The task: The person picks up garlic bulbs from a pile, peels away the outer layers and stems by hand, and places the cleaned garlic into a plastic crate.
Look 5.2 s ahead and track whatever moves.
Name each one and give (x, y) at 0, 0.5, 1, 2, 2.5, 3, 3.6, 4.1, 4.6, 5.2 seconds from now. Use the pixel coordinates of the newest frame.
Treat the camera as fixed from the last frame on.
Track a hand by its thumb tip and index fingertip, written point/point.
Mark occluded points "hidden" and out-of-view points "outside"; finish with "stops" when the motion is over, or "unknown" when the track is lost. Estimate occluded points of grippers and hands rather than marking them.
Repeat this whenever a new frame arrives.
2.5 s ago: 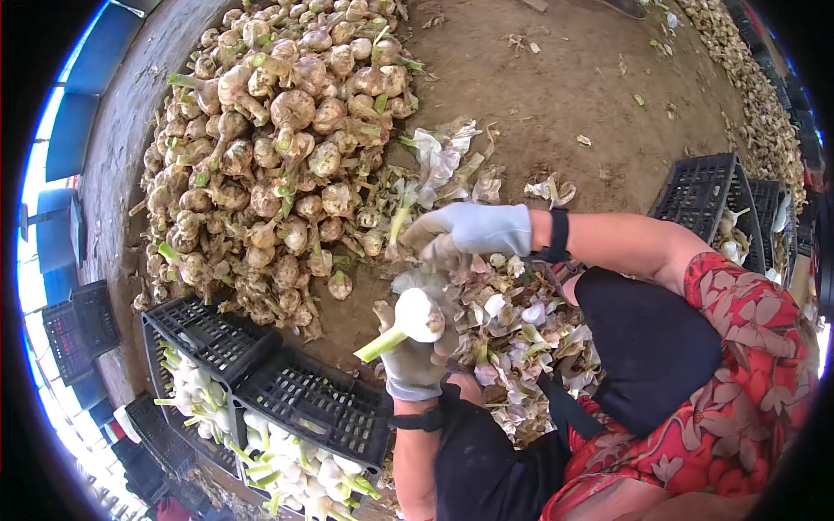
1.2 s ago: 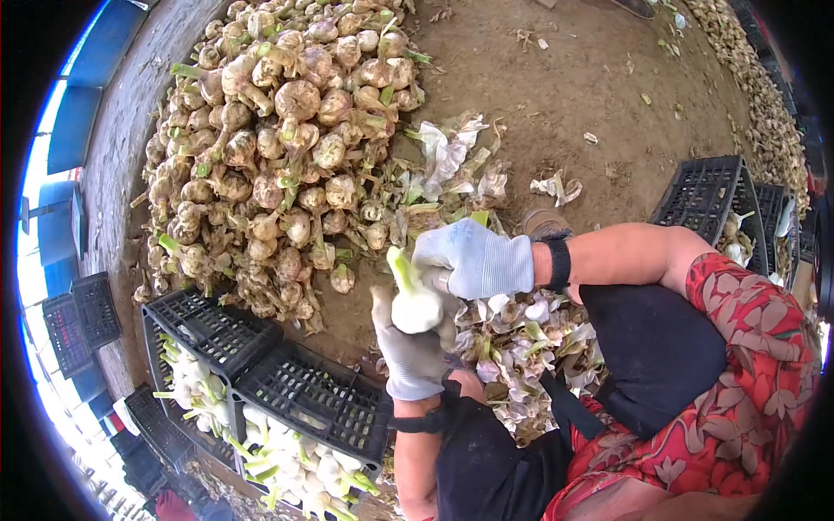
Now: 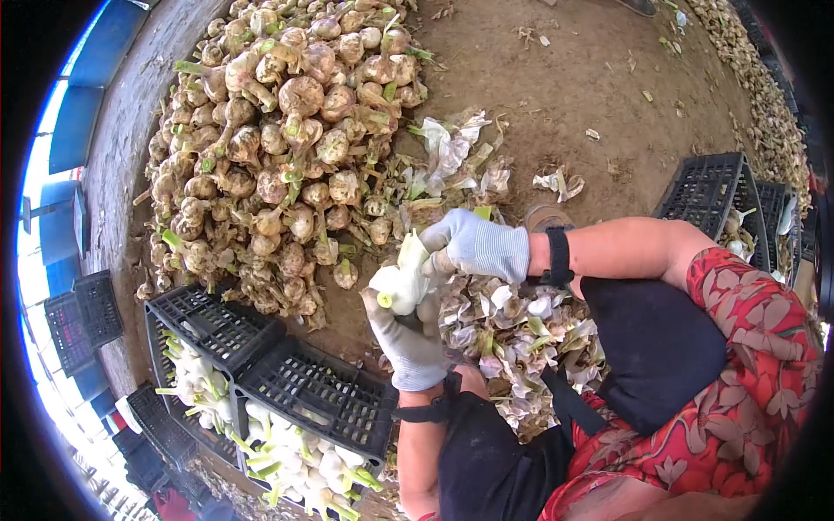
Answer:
large garlic bulb with green stem: (399, 287) (398, 300) (407, 301) (432, 306) (443, 300) (422, 293) (427, 300) (370, 325) (239, 438) (250, 428)
left hand: (360, 292)/(396, 269) (353, 304)/(394, 277) (368, 303)/(403, 280) (407, 305)/(423, 288) (452, 314)/(431, 269) (445, 304)/(355, 274) (454, 304)/(381, 267) (363, 336)/(339, 296) (230, 438)/(230, 425) (302, 350)/(355, 288)
right hand: (424, 271)/(419, 269) (430, 262)/(410, 233) (420, 262)/(411, 260) (441, 292)/(439, 277) (424, 263)/(416, 257) (439, 292)/(422, 277) (415, 257)/(408, 253) (414, 228)/(408, 265) (437, 237)/(432, 262) (415, 246)/(395, 258)

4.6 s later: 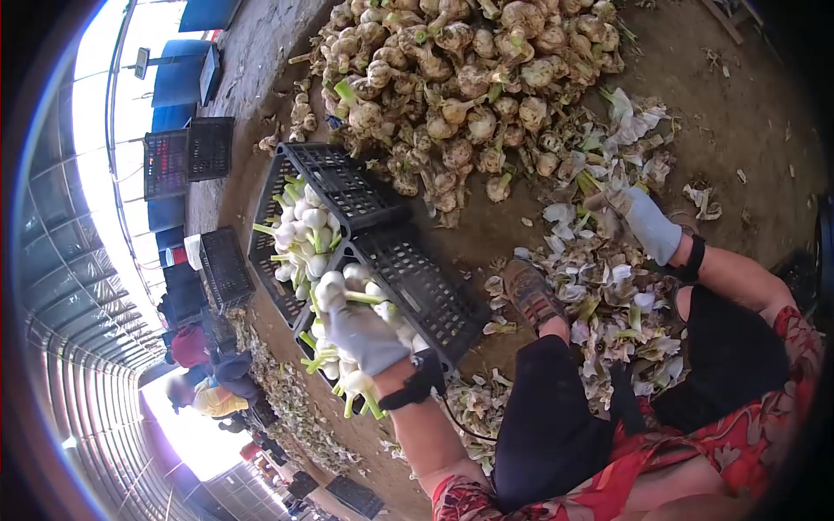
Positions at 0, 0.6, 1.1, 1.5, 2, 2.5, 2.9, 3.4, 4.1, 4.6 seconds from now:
small garlic bulb with green stem: (498, 188) (498, 188) (498, 188) (549, 205) (578, 225) (569, 236) (564, 194) (556, 216) (558, 221) (564, 228)
left hand: (330, 285)/(333, 275) (481, 219)/(546, 188) (505, 193)/(485, 179) (562, 203)/(548, 190) (592, 230)/(577, 206) (555, 219)/(574, 207) (590, 218)/(551, 185) (531, 215)/(549, 191) (585, 236)/(557, 198) (578, 242)/(558, 202)
right hand: (608, 187)/(591, 208) (606, 179)/(578, 183) (647, 162)/(645, 113) (616, 206)/(610, 179) (595, 208)/(591, 211) (593, 228)/(572, 212) (592, 200)/(584, 190) (596, 204)/(587, 204) (575, 226)/(570, 199) (588, 221)/(576, 205)

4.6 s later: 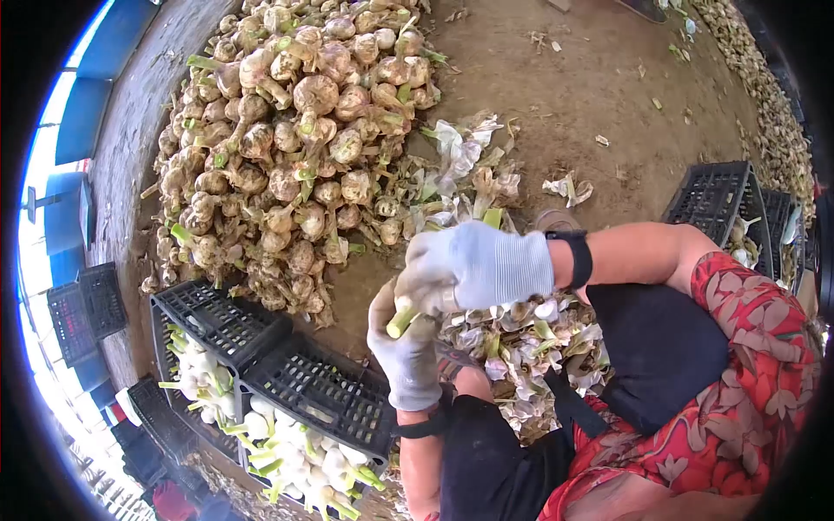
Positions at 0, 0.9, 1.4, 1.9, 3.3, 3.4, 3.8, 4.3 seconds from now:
small garlic bulb with green stem: (413, 306) (426, 299) (445, 296) (390, 294) (387, 280) (374, 284) (390, 266) (409, 277)
left hand: (429, 318)/(397, 282) (442, 306)/(403, 278) (452, 314)/(398, 269) (403, 303)/(381, 282) (372, 281)/(391, 262) (365, 284)/(382, 264) (374, 270)/(394, 250) (386, 277)/(409, 261)
right hand: (426, 298)/(408, 287) (452, 228)/(436, 209) (426, 267)/(426, 264) (456, 232)/(449, 221) (433, 295)/(424, 291) (457, 329)/(449, 323) (404, 289)/(376, 252) (404, 255)/(395, 260)

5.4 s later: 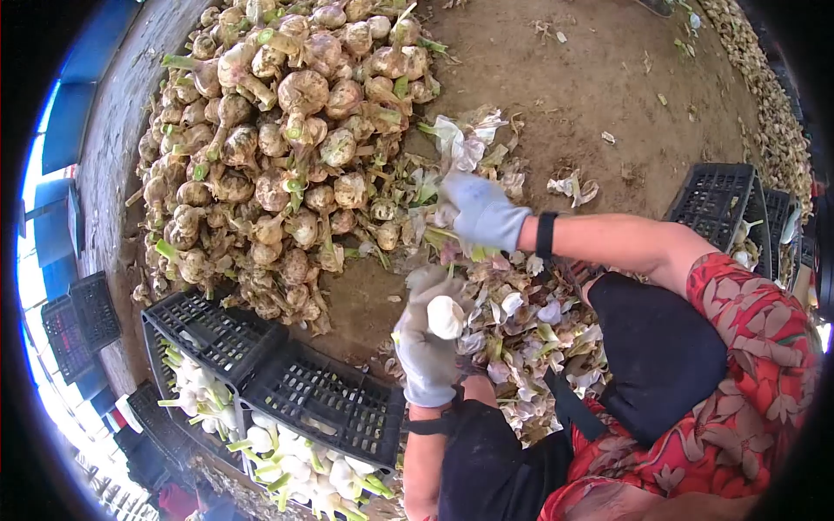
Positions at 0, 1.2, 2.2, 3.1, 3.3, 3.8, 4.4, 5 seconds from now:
small garlic bulb with green stem: (446, 317) (422, 341) (404, 345) (424, 348) (420, 336) (426, 353) (436, 336) (436, 329)
small garlic bulb with pale stem: (387, 236) (422, 297) (404, 300) (407, 306) (393, 297) (400, 309) (404, 287) (396, 296)
left hand: (418, 300)/(435, 279) (439, 306)/(406, 288) (425, 309)/(386, 293) (368, 318)/(406, 292) (366, 312)/(393, 283) (387, 334)/(393, 287) (396, 308)/(409, 283) (393, 308)/(384, 285)
right hand: (440, 219)/(443, 208) (416, 289)/(418, 283) (412, 293)/(410, 293) (422, 289)/(419, 273) (425, 290)/(419, 275) (432, 186)/(434, 173) (408, 304)/(407, 265) (423, 293)/(408, 276)

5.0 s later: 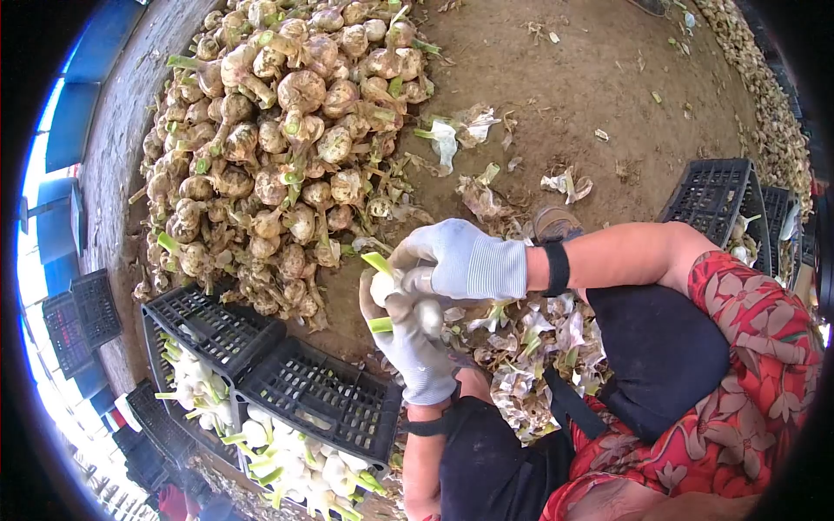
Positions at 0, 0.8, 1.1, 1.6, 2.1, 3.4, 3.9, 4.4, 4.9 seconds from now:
small garlic bulb with green stem: (426, 318) (452, 348) (425, 339) (461, 340) (439, 335) (426, 334) (443, 344) (432, 335) (423, 336)
small garlic bulb with pale stem: (388, 287) (458, 306) (421, 295) (464, 306) (424, 301) (413, 288) (432, 313) (422, 294) (413, 295)
left hand: (383, 295)/(377, 275) (431, 317)/(439, 281) (401, 310)/(417, 281) (469, 319)/(447, 280) (442, 311)/(424, 286) (418, 304)/(389, 274) (429, 322)/(412, 282) (437, 308)/(407, 285) (428, 307)/(391, 285)
right hand: (413, 282)/(399, 266) (401, 244)/(392, 237) (438, 276)/(408, 266) (415, 243)/(409, 235) (440, 291)/(420, 286) (426, 274)/(419, 269) (430, 227)/(428, 230) (416, 298)/(420, 279) (432, 280)/(418, 269)

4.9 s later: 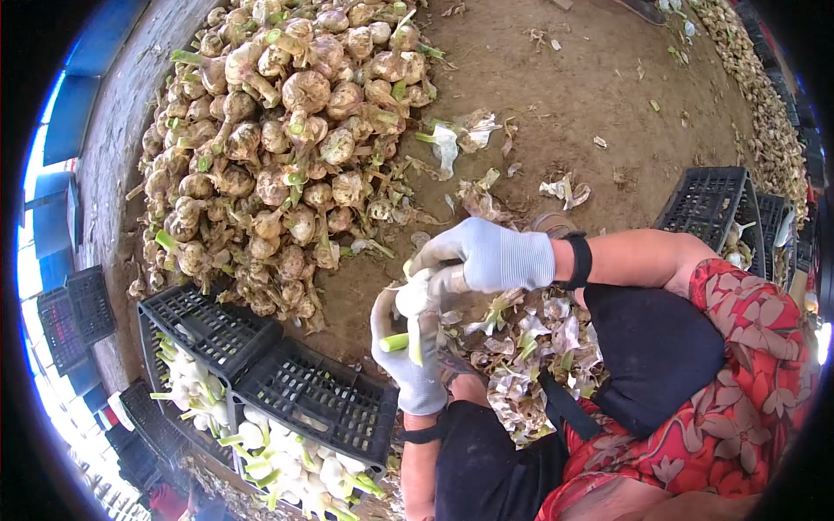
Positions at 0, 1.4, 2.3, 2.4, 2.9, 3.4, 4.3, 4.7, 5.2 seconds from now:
small garlic bulb with green stem: (425, 339) (392, 326) (213, 391) hidden hidden hidden hidden hidden hidden
small garlic bulb with pale stem: (416, 298) (363, 301) (195, 382) hidden hidden hidden hidden hidden hidden
small dirty garlic bulb: (379, 208) (379, 208) hidden hidden hidden (433, 280) outside hidden outside
left hand: (431, 310)/(392, 288) (374, 306)/(377, 283) (197, 400)/(188, 373) (177, 416)/(166, 376) (397, 219)/(383, 197) (438, 288)/(413, 270) outside unknown
right hand: (435, 283)/(421, 273) (398, 309)/(400, 299) (424, 317)/(424, 307) (429, 322)/(427, 314) (464, 324)/(458, 310) (470, 208)/(462, 177) outside unknown

